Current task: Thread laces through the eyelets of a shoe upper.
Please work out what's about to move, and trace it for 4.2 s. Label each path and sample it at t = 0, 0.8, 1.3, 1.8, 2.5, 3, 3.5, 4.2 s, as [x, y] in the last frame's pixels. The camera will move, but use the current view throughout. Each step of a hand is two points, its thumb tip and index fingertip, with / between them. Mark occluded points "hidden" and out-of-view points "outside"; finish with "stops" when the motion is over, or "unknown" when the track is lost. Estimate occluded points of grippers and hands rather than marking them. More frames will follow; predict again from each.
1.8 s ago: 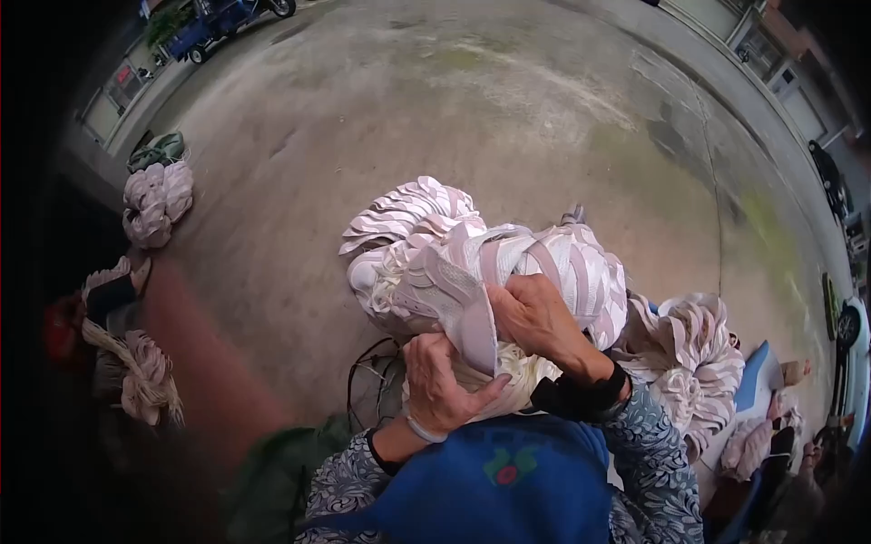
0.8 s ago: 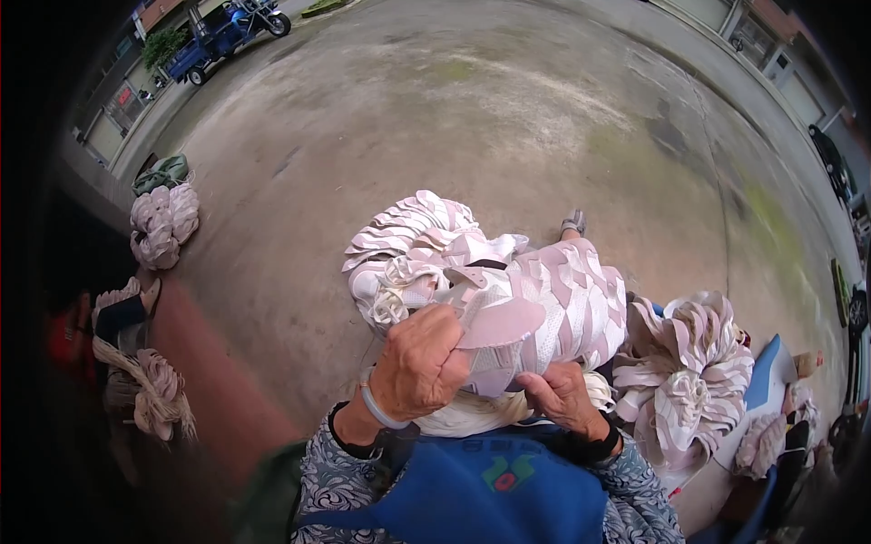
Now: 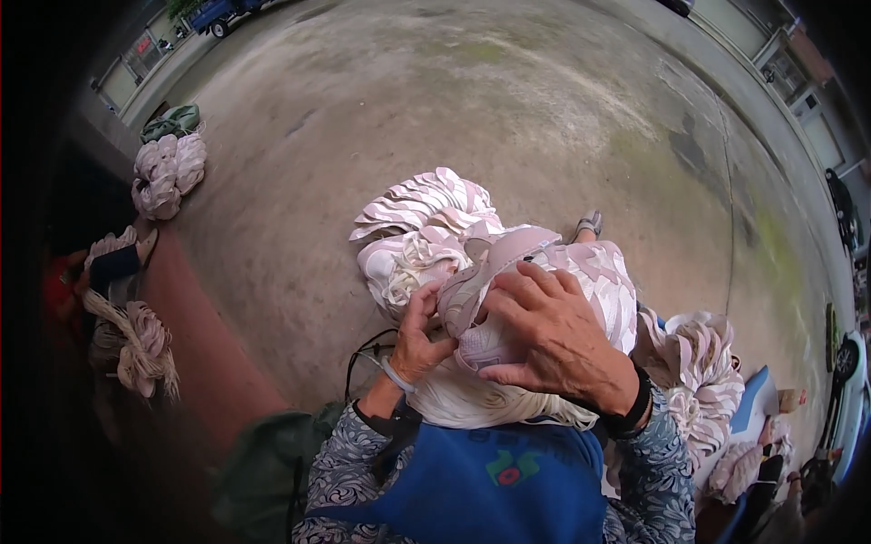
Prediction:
stack of pink and white shoe uppers: [572, 283] [594, 298] [610, 304] [601, 298] [541, 312] [534, 309] [550, 305] [554, 299]
unlaced pink and white shoe upper: [487, 286] [498, 303] [539, 339] [543, 318] hidden hidden hidden hidden
left hand: [470, 340]/[444, 281] [474, 342]/[438, 294] [513, 411]/[485, 354] [518, 379]/[521, 309] [541, 217]/[542, 232] [565, 262]/[552, 245] [543, 296]/[549, 242] [564, 276]/[557, 242]
right hand: [491, 373]/[491, 303] [540, 358]/[562, 316] [542, 418]/[544, 362] [561, 318]/[585, 291] [619, 332]/[607, 335] [603, 321]/[596, 306] [598, 271]/[592, 251] [597, 271]/[589, 256]

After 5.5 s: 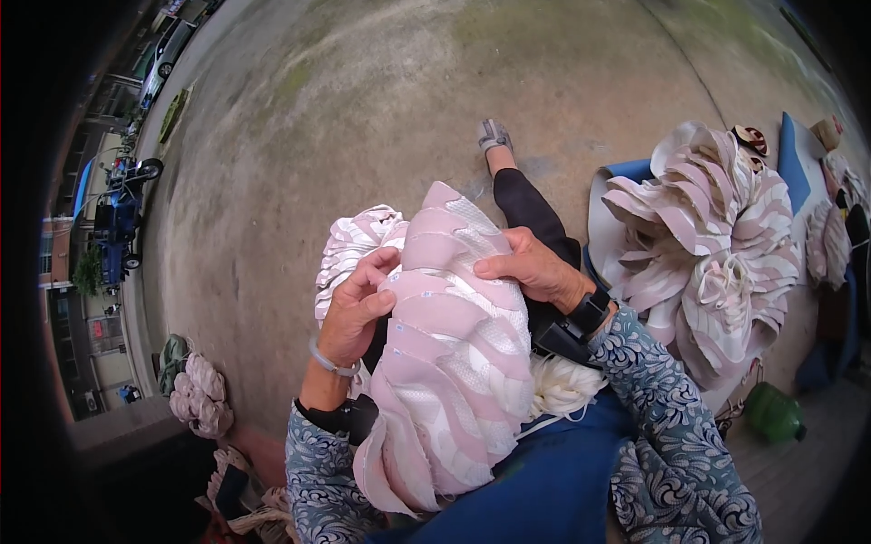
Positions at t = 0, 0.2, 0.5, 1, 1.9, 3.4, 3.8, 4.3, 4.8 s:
stack of pink and white shoe uppers: [449, 354] [424, 370] [415, 367] [411, 362] [480, 294] [480, 334] [484, 339] [515, 316] [512, 319]
bundle of cream shoelaces: [561, 386] [561, 386] [561, 386] [561, 386] [561, 386] [561, 386] [561, 386] [561, 386] [513, 403]
left hand: [390, 298]/[386, 289] [359, 312]/[380, 281] [347, 310]/[371, 295] [328, 307]/[365, 290] [434, 234]/[451, 245] [388, 262]/[394, 255] [484, 436]/[429, 360] [529, 397]/[453, 342] [494, 421]/[440, 395]
right hand: [475, 265]/[461, 257] [427, 302]/[413, 287] [456, 244]/[447, 237] [452, 266]/[451, 259] [522, 273]/[518, 252] [516, 363]/[476, 328] [520, 367]/[483, 322] [550, 346]/[539, 281] [570, 413]/[570, 384]

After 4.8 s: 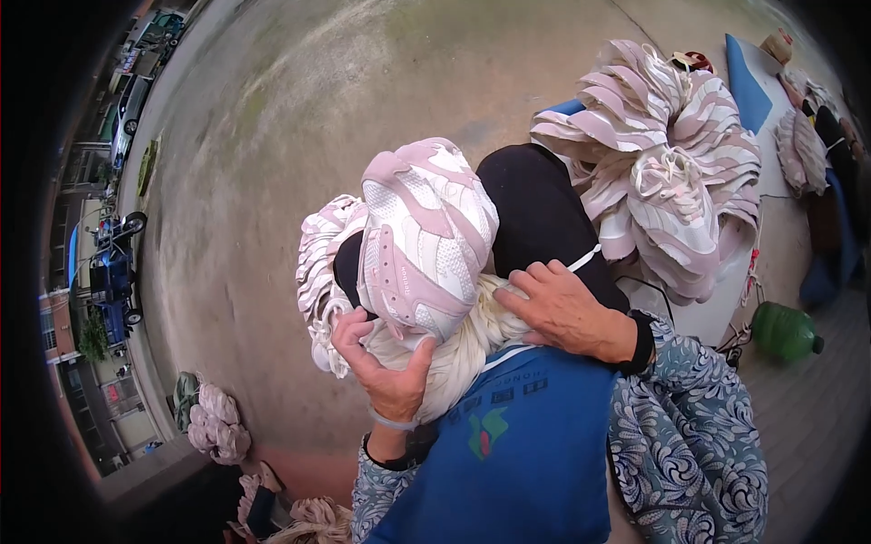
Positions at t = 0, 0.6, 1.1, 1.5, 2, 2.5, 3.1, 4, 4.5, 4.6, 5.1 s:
stack of pink and white shoe uppers: [427, 234] [422, 243] [426, 227] [405, 227] [420, 248] [426, 251] [420, 247] [419, 236] [427, 241] [430, 238] [422, 232]
bundle of cream shoelaces: [470, 337] [506, 346] stops
left hand: [435, 342]/[373, 316] [447, 333]/[407, 322] [464, 308]/[439, 289] [478, 317]/[473, 292] [434, 325]/[407, 302] [453, 324]/[400, 289] [431, 321]/[392, 281] [431, 287]/[391, 250] [451, 284]/[408, 245] [455, 285]/[413, 246] [468, 299]/[445, 254]
right hand: [526, 335]/[513, 300] [509, 271]/[490, 224] [491, 237]/[492, 229] [433, 263]/[425, 206] [486, 233]/[450, 215] [470, 275]/[444, 235] [470, 303]/[433, 254] [472, 303]/[434, 250] [449, 216]/[444, 164] [433, 199]/[430, 159] [448, 232]/[439, 182]

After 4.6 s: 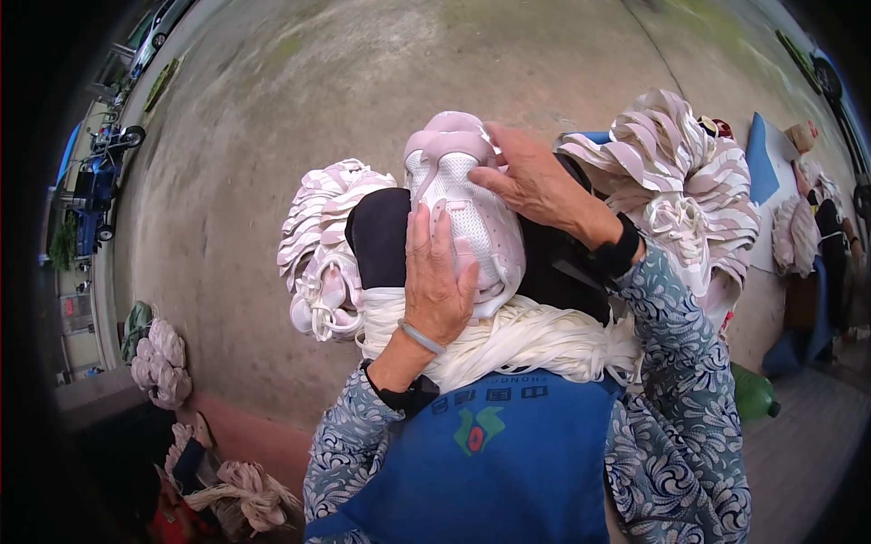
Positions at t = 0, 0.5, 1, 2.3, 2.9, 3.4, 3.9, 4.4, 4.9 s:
left hand: [473, 264]/[445, 214] [481, 281]/[476, 230] [481, 256]/[447, 206] [469, 243]/[444, 202] unknown
right hand: [478, 174]/[484, 137] [484, 210]/[489, 160] [452, 174]/[452, 149] [505, 433]/[483, 422] [547, 436]/[524, 436] [497, 455]/[472, 440] [553, 425]/[548, 419] [486, 459]/[466, 429] [553, 432]/[548, 425]

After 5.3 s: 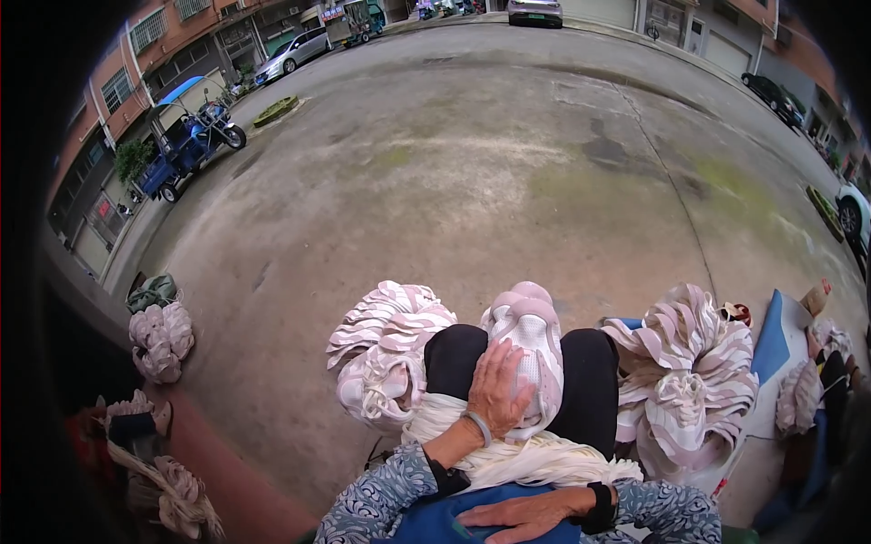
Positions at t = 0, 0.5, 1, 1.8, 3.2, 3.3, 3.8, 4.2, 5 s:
stack of pink and white shoe uppers: [524, 354] [526, 357] [535, 359] [546, 356] [546, 356] [546, 356] [546, 356] [546, 356] [534, 348]
bundle of cream shoelaces: [521, 460] [521, 460] [521, 460] [521, 462] [544, 475] stops
single cream shoelace: hidden hidden hidden hidden [602, 441] [598, 406] [600, 432] [599, 448] [538, 397]
left hand: [531, 386]/[518, 352] [533, 392]/[522, 357] [527, 386]/[520, 350] [589, 500]/[606, 465] [606, 465]/[621, 419] [589, 431]/[591, 438] [551, 352]/[568, 386] [596, 387]/[605, 421] [527, 388]/[517, 382]
right hand: outside/[465, 529] [541, 543]/[530, 535] [558, 530]/[548, 525] [634, 472]/[630, 461] [635, 413]/[621, 414] [615, 405]/[611, 383] [637, 461]/[633, 459] [681, 471]/[683, 470] [552, 410]/[572, 396]

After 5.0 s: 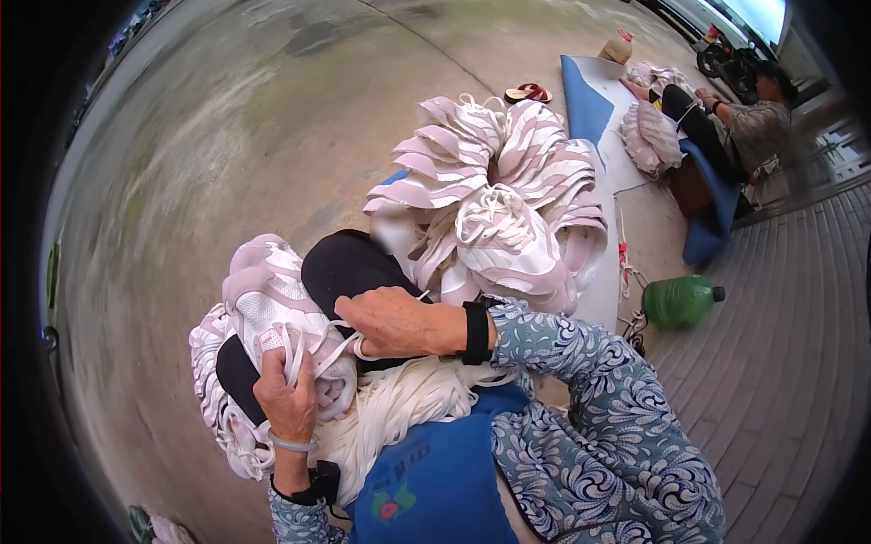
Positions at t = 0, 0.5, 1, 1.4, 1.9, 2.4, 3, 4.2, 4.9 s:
stack of pink and white shoe uppers: [282, 313] [279, 311] [276, 306] [272, 309] [269, 306] stops
single cream shoelace: [327, 354] [325, 369] [351, 358] [346, 371] [343, 376] [345, 377] [346, 377] [332, 372] [335, 371]
laced pink and white shoe upper: [506, 242] [506, 242] [506, 242] [500, 232] [501, 236] [504, 241] [504, 238] [508, 259] [527, 226]
left hand: [307, 357]/[295, 360] [307, 369]/[300, 372] [308, 374]/[304, 383] [299, 389]/[290, 384] [293, 392]/[288, 390] stops
right hand: [353, 351]/[360, 320] [366, 370]/[353, 344] [547, 221]/[547, 219] [514, 227]/[522, 198] [531, 245]/[533, 210] [546, 246]/[547, 222] [545, 249]/[549, 243] [564, 303]/[548, 299] [583, 236]/[570, 226]

